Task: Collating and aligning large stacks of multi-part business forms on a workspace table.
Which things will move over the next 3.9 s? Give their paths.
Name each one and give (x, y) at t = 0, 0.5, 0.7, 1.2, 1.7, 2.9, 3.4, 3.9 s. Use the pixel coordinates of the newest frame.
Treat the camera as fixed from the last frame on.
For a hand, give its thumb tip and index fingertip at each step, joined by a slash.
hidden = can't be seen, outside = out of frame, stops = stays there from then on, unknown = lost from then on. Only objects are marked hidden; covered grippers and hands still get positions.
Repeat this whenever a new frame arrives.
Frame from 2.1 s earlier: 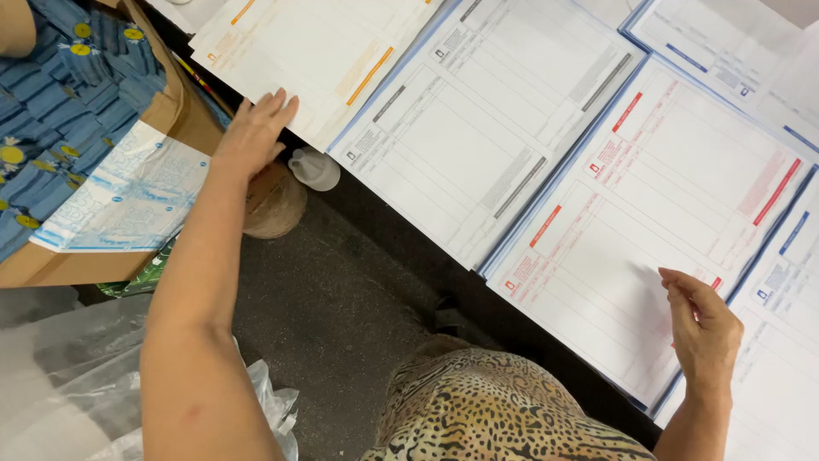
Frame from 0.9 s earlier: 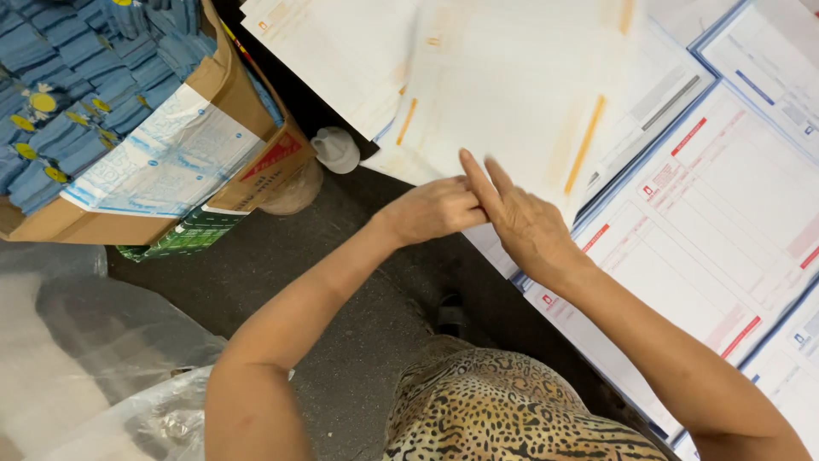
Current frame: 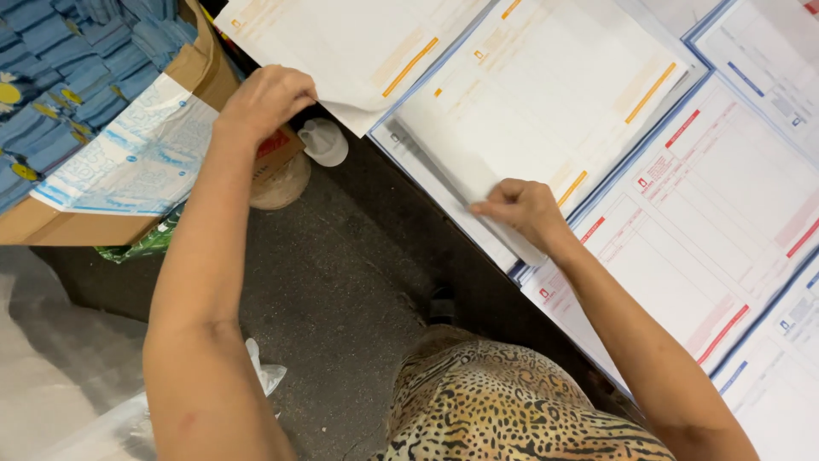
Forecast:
set of forms with orange-marked top sheet: (544, 113) (746, 129) (607, 204) (674, 232) (665, 228) (627, 213) (642, 222) outside
set of forms with orange-marked top sheet: (352, 45) (478, 79) (562, 109) (650, 145) outside outside outside outside
left hand: (312, 101)/(308, 96) (409, 175)/(434, 175) (428, 227)/(441, 221) (431, 179)/(422, 183) (507, 176)/(538, 143) (509, 180)/(562, 155) (553, 216)/(604, 206) (544, 300)/(540, 295)
right hand: (475, 211)/(488, 215) (711, 228)/(661, 192) (608, 335)/(608, 335) (584, 363)/(598, 349) (594, 344)/(604, 359) (578, 297)/(597, 314) (637, 291)/(652, 255) outside

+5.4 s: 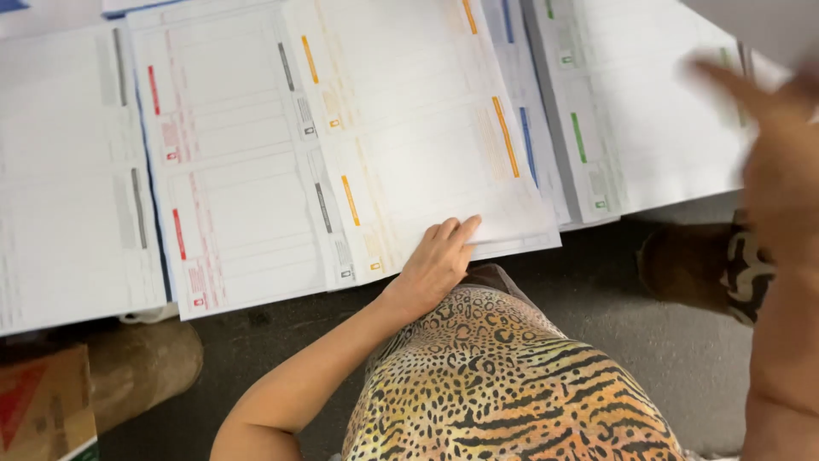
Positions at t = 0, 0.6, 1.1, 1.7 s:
set of forms with orange-marked top sheet: (768, 23) (676, 85) (817, 72) (663, 43)
set of forms with orange-marked top sheet: (416, 122) (418, 96) (515, 97) (555, 169)
left hand: (462, 252)/(461, 246) (398, 189)/(377, 175) (597, 186)/(623, 160) (638, 209)/(621, 203)
right hand: (717, 122)/(726, 140) (690, 200)/(684, 193) outside (716, 146)/(681, 145)

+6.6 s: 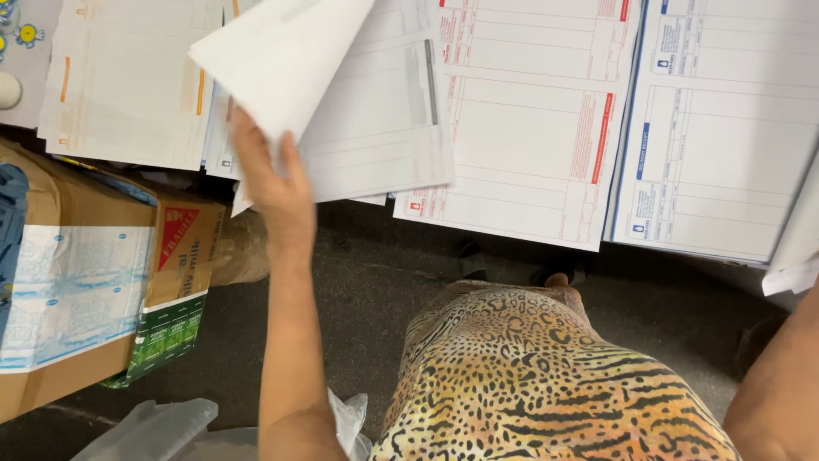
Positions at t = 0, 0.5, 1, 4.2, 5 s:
set of forms with orange-marked top sheet: (294, 77) (282, 84) (421, 122) (741, 119) (776, 127)
left hand: (312, 142)/(307, 117) (319, 172)/(344, 154) (493, 238)/(494, 231) (801, 275)/(810, 263) outside

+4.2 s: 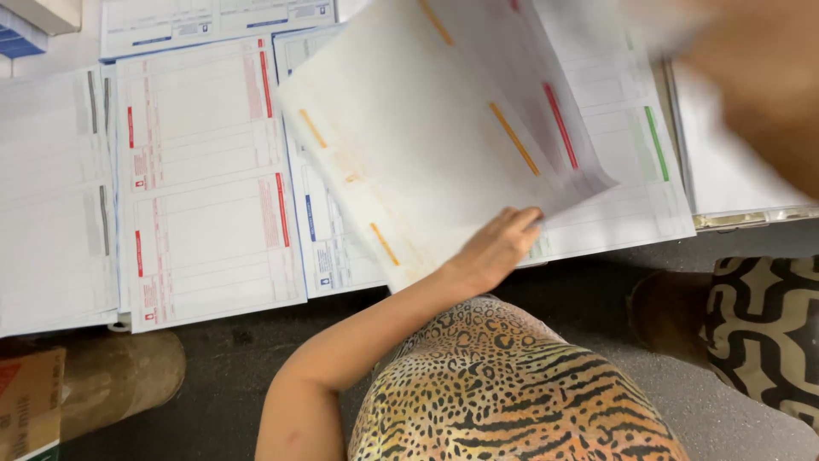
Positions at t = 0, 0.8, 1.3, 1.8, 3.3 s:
set of forms with orange-marked top sheet: (621, 23) (544, 55) (549, 102) (468, 139) (492, 75)
left hand: (524, 244)/(530, 231) (530, 162)/(528, 162) (287, 95)/(244, 75) (334, 131)/(329, 107) (299, 102)/(202, 38)
right hand: (660, 139)/(648, 126) (560, 183)/(550, 135) (643, 53)/outside (596, 117)/(604, 94) (651, 133)/(654, 117)

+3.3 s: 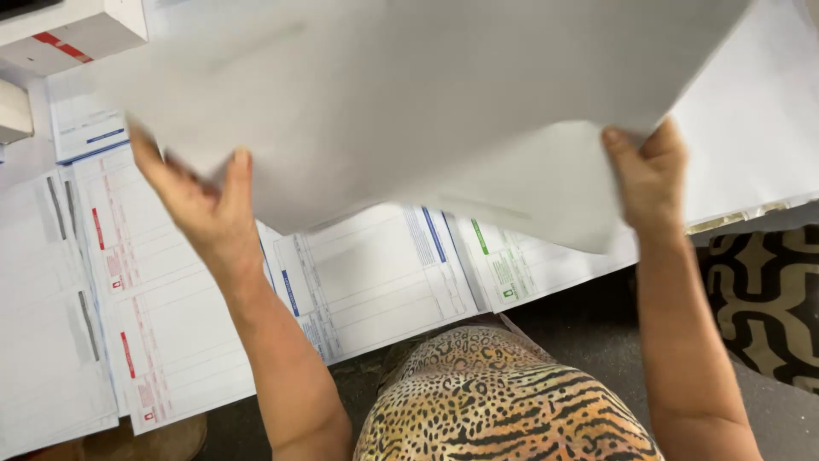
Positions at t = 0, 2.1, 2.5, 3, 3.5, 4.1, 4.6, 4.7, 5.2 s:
left hand: (249, 159)/(138, 116) (41, 377)/(0, 361) (18, 441)/(1, 416) (6, 434)/(2, 430) (9, 406)/(3, 392) (6, 438)/outside outside outside outside
right hand: (608, 132)/(608, 115) (376, 165)/(363, 146) (226, 280)/(213, 272) (190, 294)/(179, 285) (19, 425)/outside (143, 379)/(104, 387) (129, 410)/(116, 396) (134, 397)/(126, 389) (115, 358)/(131, 352)

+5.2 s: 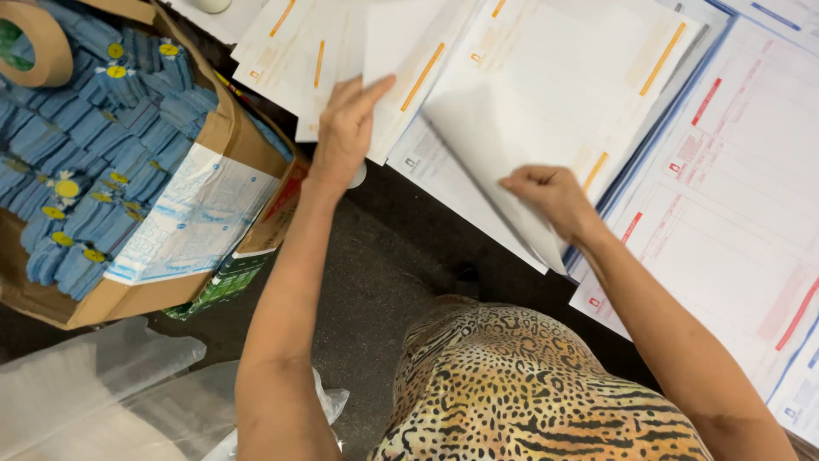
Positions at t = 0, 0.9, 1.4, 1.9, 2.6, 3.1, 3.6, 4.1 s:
set of forms with orange-marked top sheet: (557, 109) (787, 222) outside outside outside outside outside outside
set of forms with orange-marked top sheet: (377, 64) (461, 81) (582, 106) (711, 179) (668, 170) (801, 164) outside outside
left hand: (373, 102)/(394, 84) (448, 171)/(428, 180) (553, 189)/(585, 174) (645, 329)/(653, 318) (628, 280)/(603, 282) (704, 272)/(743, 251) outside (807, 384)/(781, 372)
right hand: (509, 184)/(511, 190) (660, 346)/(672, 326) (708, 329)/(711, 324) outside outside outside unknown

